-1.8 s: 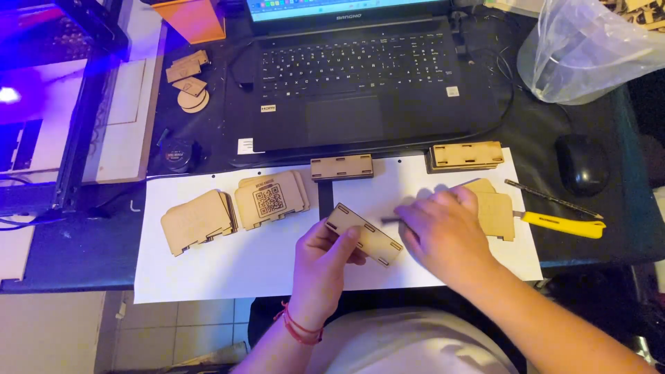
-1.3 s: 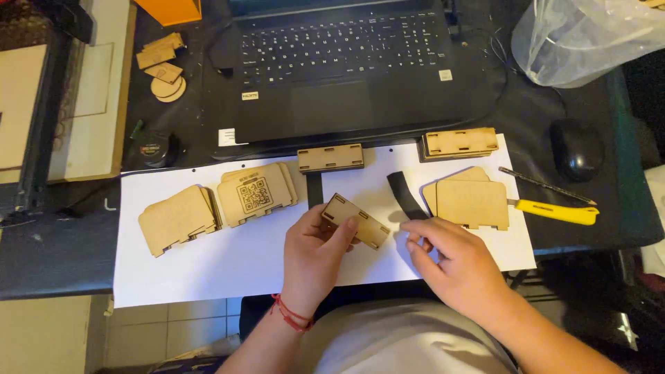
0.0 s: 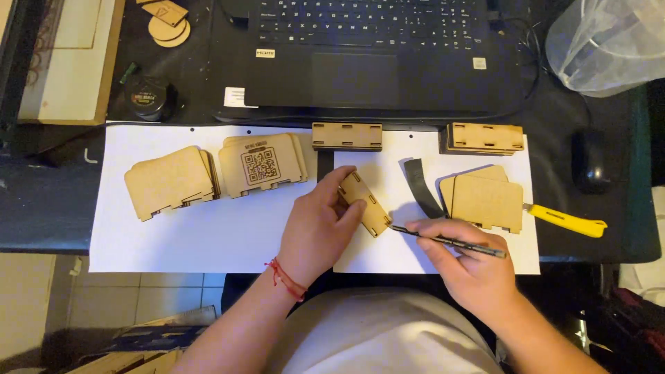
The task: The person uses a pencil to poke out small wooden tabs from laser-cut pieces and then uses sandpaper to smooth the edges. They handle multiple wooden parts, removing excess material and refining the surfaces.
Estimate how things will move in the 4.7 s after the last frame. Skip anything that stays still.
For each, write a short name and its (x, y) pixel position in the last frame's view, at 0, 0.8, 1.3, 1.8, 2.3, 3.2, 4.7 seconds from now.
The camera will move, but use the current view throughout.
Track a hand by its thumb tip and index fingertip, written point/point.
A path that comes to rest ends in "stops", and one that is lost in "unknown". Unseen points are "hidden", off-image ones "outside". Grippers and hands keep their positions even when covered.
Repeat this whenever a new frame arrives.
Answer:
black pencil: (449, 241) (437, 245) (423, 234) (413, 252) (407, 245) (411, 251) (406, 205)
right hand: (422, 241)/(419, 233) (419, 242)/(414, 238) (401, 223)/(403, 223) (395, 244)/(393, 240) (391, 237)/(389, 234) (396, 239)/(391, 236) (386, 196)/(389, 195)

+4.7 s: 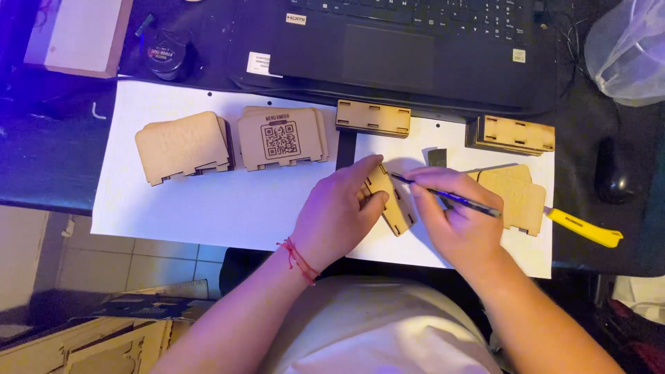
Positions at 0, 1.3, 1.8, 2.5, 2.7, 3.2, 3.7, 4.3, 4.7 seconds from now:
slotted wooden strip: (390, 198) (395, 203) (412, 205) (414, 214) (401, 220) (369, 192) (379, 198) (399, 215) (408, 224)
black pencil: (446, 194) (510, 235) (513, 228) (502, 293) (520, 270) (451, 220) (461, 253) stops
dark sandpaper strip: (437, 160) (437, 160) (437, 160) (437, 160) (437, 160) (437, 160) (438, 147) (423, 217) (425, 232)
left hand: (383, 197)/(380, 159) (382, 193)/(387, 166) (395, 195)/(397, 166) (410, 226)/(405, 189) (394, 213)/(388, 214) (369, 198)/(358, 186) (380, 207)/(373, 179) (399, 222)/(381, 232) (405, 233)/(396, 226)
right hand: (413, 184)/(416, 183) (489, 232)/(467, 212) (430, 227)/(424, 203) (427, 248)/(432, 243) (428, 272)/(441, 243) (427, 210)/(425, 193) (455, 173)/(448, 168) (431, 232)/(414, 206) (433, 245)/(416, 235)

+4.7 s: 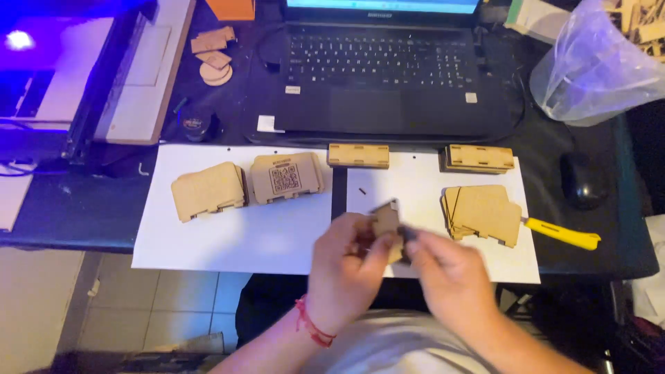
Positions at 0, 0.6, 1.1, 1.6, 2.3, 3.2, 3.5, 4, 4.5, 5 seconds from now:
slotted wooden strip: (388, 231) (409, 250) (418, 261) (419, 251) (416, 272) (418, 282) (433, 272) (428, 272) (422, 271) (419, 262)
dark sandpaper strip: (406, 239) (456, 218) (446, 258) (480, 231) (455, 250) (447, 276) (452, 266) (460, 264) (469, 262) (451, 260)
left hand: (386, 238)/(378, 234) (396, 262)/(398, 271) (414, 272)/(420, 272) (423, 283)/(423, 256) (416, 279)/(418, 278) (429, 285)/(400, 307) (437, 278)/(433, 269) (416, 290)/(422, 295) (433, 277)/(398, 298) (427, 264)/(386, 286)
right hand: (413, 249)/(399, 243) (441, 250)/(415, 230) (461, 267)/(437, 234) (468, 250)/(454, 240) (451, 260)/(431, 251) (454, 281)/(439, 263) (448, 275)/(434, 255) (457, 298)/(433, 268) (475, 273)/(456, 253) (452, 259)/(433, 253)

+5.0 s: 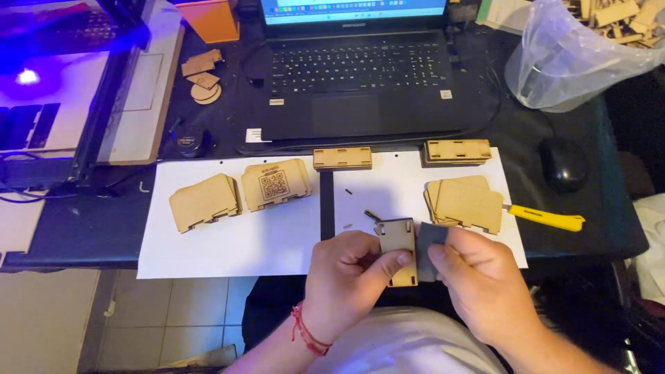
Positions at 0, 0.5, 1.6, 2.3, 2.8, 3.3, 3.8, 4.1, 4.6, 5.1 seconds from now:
slotted wooden strip: (398, 252) (390, 249) (428, 236) (414, 232) (411, 250) (420, 263) (425, 268) (422, 271) (349, 154) (342, 152)
dark sandpaper strip: (431, 250) (435, 269) (470, 242) (459, 240) (461, 214) (505, 152) (469, 198) hidden hidden hidden
left hand: (405, 254)/(369, 278) (401, 258)/(392, 289) (432, 253)/(428, 213) (411, 247)/(412, 217) (406, 256)/(427, 253) (419, 272)/(437, 269) (414, 273)/(445, 261) (405, 280)/(444, 265) (339, 172)/(348, 156) (426, 168)/(424, 142)
right hand: (431, 248)/(415, 245) (419, 268)/(421, 279) (470, 237)/(445, 220) (447, 240)/(448, 269) (471, 228)/(460, 207) (475, 214)/(453, 195) (458, 237)/(437, 220) (515, 239)/(493, 226) (571, 254)/(557, 240) (583, 261)/(572, 248)

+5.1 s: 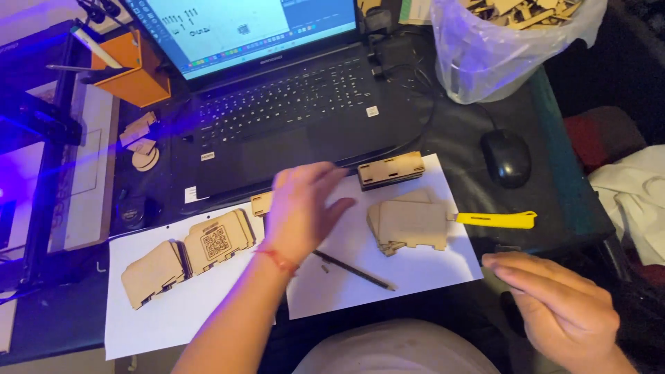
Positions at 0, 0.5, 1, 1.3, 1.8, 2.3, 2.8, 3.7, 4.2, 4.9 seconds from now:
slotted wooden strip: (392, 168) (400, 166) (272, 276) (287, 274) (296, 271) stops
black pencil: (353, 270) (353, 270) (350, 262) (368, 243) (358, 243) (355, 249) (359, 249) (356, 265) (369, 270) (351, 264)
left hand: (354, 201)/(346, 176) (380, 183)/(375, 183) (272, 290)/(265, 264) (286, 292)/(283, 266) (298, 286)/(294, 263) stops
right hand: (510, 285)/(497, 271) (533, 298)/(516, 291) (363, 276)/(371, 269) (357, 264)/(368, 258) (343, 253)/(342, 249) (342, 256)/(340, 251) (345, 257)/(345, 252) (345, 264)/(343, 261) (349, 266)/(347, 257) (337, 264)/(331, 260)

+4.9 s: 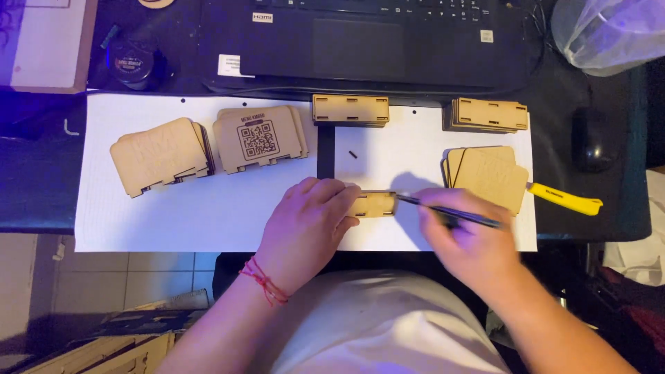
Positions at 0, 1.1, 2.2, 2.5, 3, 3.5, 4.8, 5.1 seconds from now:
slotted wooden strip: (363, 204) (357, 194) (468, 280) (458, 278) (457, 274) (461, 298) (469, 304) (470, 301)
black pencil: (449, 211) (460, 184) (428, 198) stops
dark sandpaper strip: hidden hidden (568, 213) (492, 273) (488, 267) (519, 262) (482, 279) (483, 283)
left hand: (350, 222)/(355, 195) (347, 213)/(342, 182) (467, 289)/(470, 286) (444, 279)/(453, 301) (446, 286)/(451, 300) (444, 284)/(442, 307) (450, 301)/(442, 305) (449, 300)/(439, 306)
right hand: (421, 207)/(418, 201) (447, 195)/(448, 167) (509, 289)/(485, 268) (464, 359)/(438, 339) (470, 363)/(438, 340) (531, 271)/(517, 238) (493, 305)/(500, 296) (497, 302)/(502, 293)

